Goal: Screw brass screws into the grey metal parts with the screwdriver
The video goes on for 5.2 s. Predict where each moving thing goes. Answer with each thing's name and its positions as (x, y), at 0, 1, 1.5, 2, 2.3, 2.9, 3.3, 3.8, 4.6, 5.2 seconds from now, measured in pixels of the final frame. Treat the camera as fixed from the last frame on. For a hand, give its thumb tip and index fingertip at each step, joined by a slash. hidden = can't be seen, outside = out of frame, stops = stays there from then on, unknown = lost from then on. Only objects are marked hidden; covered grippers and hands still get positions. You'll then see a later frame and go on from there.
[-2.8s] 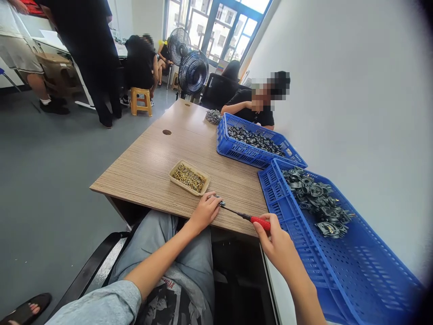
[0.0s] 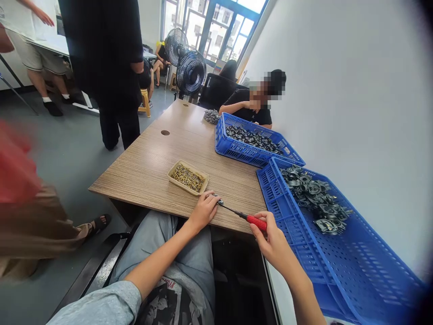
red-handled screwdriver: (246, 217) (247, 216) (244, 216) (245, 215) (244, 214) (243, 216) (244, 215) (244, 215) (243, 204) (235, 201)
left hand: (216, 205)/(223, 198) (216, 205)/(223, 198) (216, 204)/(223, 197) (216, 205)/(223, 198) (216, 205)/(222, 197) (215, 204)/(223, 198) (215, 205)/(222, 197) (215, 204)/(222, 197) (207, 214)/(208, 198) (208, 217)/(214, 208)
right hand: (252, 222)/(254, 220) (252, 220)/(255, 219) (251, 221)/(256, 223) (251, 219)/(255, 220) (250, 218)/(255, 221) (248, 220)/(252, 218) (250, 220)/(253, 221) (250, 217)/(254, 220) (247, 205)/(248, 209) (233, 205)/(236, 199)

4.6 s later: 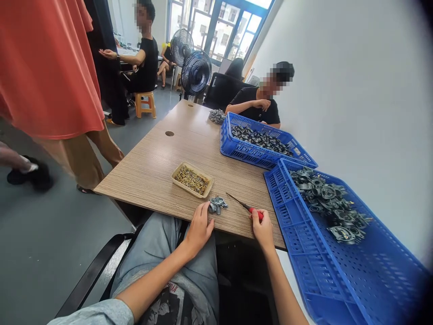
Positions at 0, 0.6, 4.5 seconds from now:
left hand: (211, 218)/(212, 201) (212, 221)/(218, 212) (215, 219)/(218, 215)
right hand: (254, 210)/(255, 213) (239, 210)/(242, 203) (343, 229)/(352, 229)

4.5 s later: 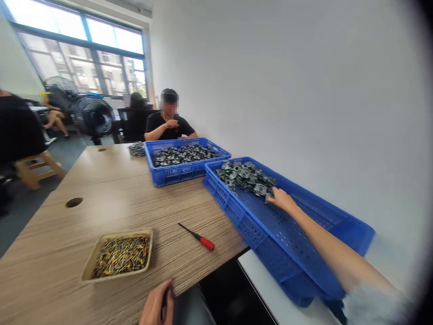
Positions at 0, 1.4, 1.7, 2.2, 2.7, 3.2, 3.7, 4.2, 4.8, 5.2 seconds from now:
red-handled screwdriver: (198, 237) (198, 237) (198, 237) (201, 240) (200, 241) (201, 240) (201, 240) (201, 240) (202, 238) (207, 229)
grey metal part: (269, 196) (161, 278) (164, 275) (164, 275) (164, 275) (164, 275) (164, 275) (164, 275) (169, 273) (166, 276)
small brass screw: hidden hidden hidden hidden hidden (169, 245) (170, 243) (170, 242) (176, 232) (177, 238)
left hand: (170, 293)/(172, 283) (165, 311)/(172, 298) (152, 315)/(158, 299) (112, 253)/(118, 251) (117, 246)/(120, 244) (162, 255)/(167, 256) (163, 262)/(168, 263) (172, 261)/(170, 261) (181, 271)/(171, 256) (178, 274)/(170, 255)
right hand: (267, 198)/(271, 194) (172, 279)/(166, 267) (179, 273)/(177, 256) (203, 250)/(207, 242) (204, 248)/(208, 241) (204, 247)/(209, 240) (205, 247)/(209, 242) (204, 248)/(208, 241) (204, 249)/(209, 244) (209, 241)/(211, 232)

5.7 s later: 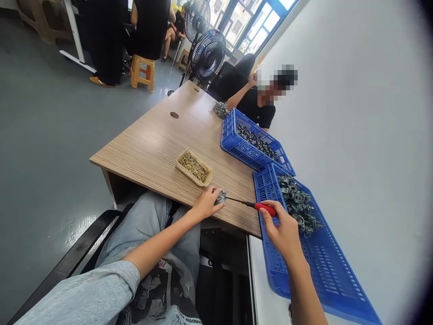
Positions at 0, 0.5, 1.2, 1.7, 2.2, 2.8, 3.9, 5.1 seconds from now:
red-handled screwdriver: (253, 205) (248, 204) (248, 198) stops
right hand: (261, 208)/(260, 204) (256, 206)/(256, 204) (252, 200)/(253, 196) (254, 200)/(256, 199) (255, 198)/(258, 197) (254, 197)/(256, 197) (254, 198)/(257, 199) (255, 195)/(261, 198)

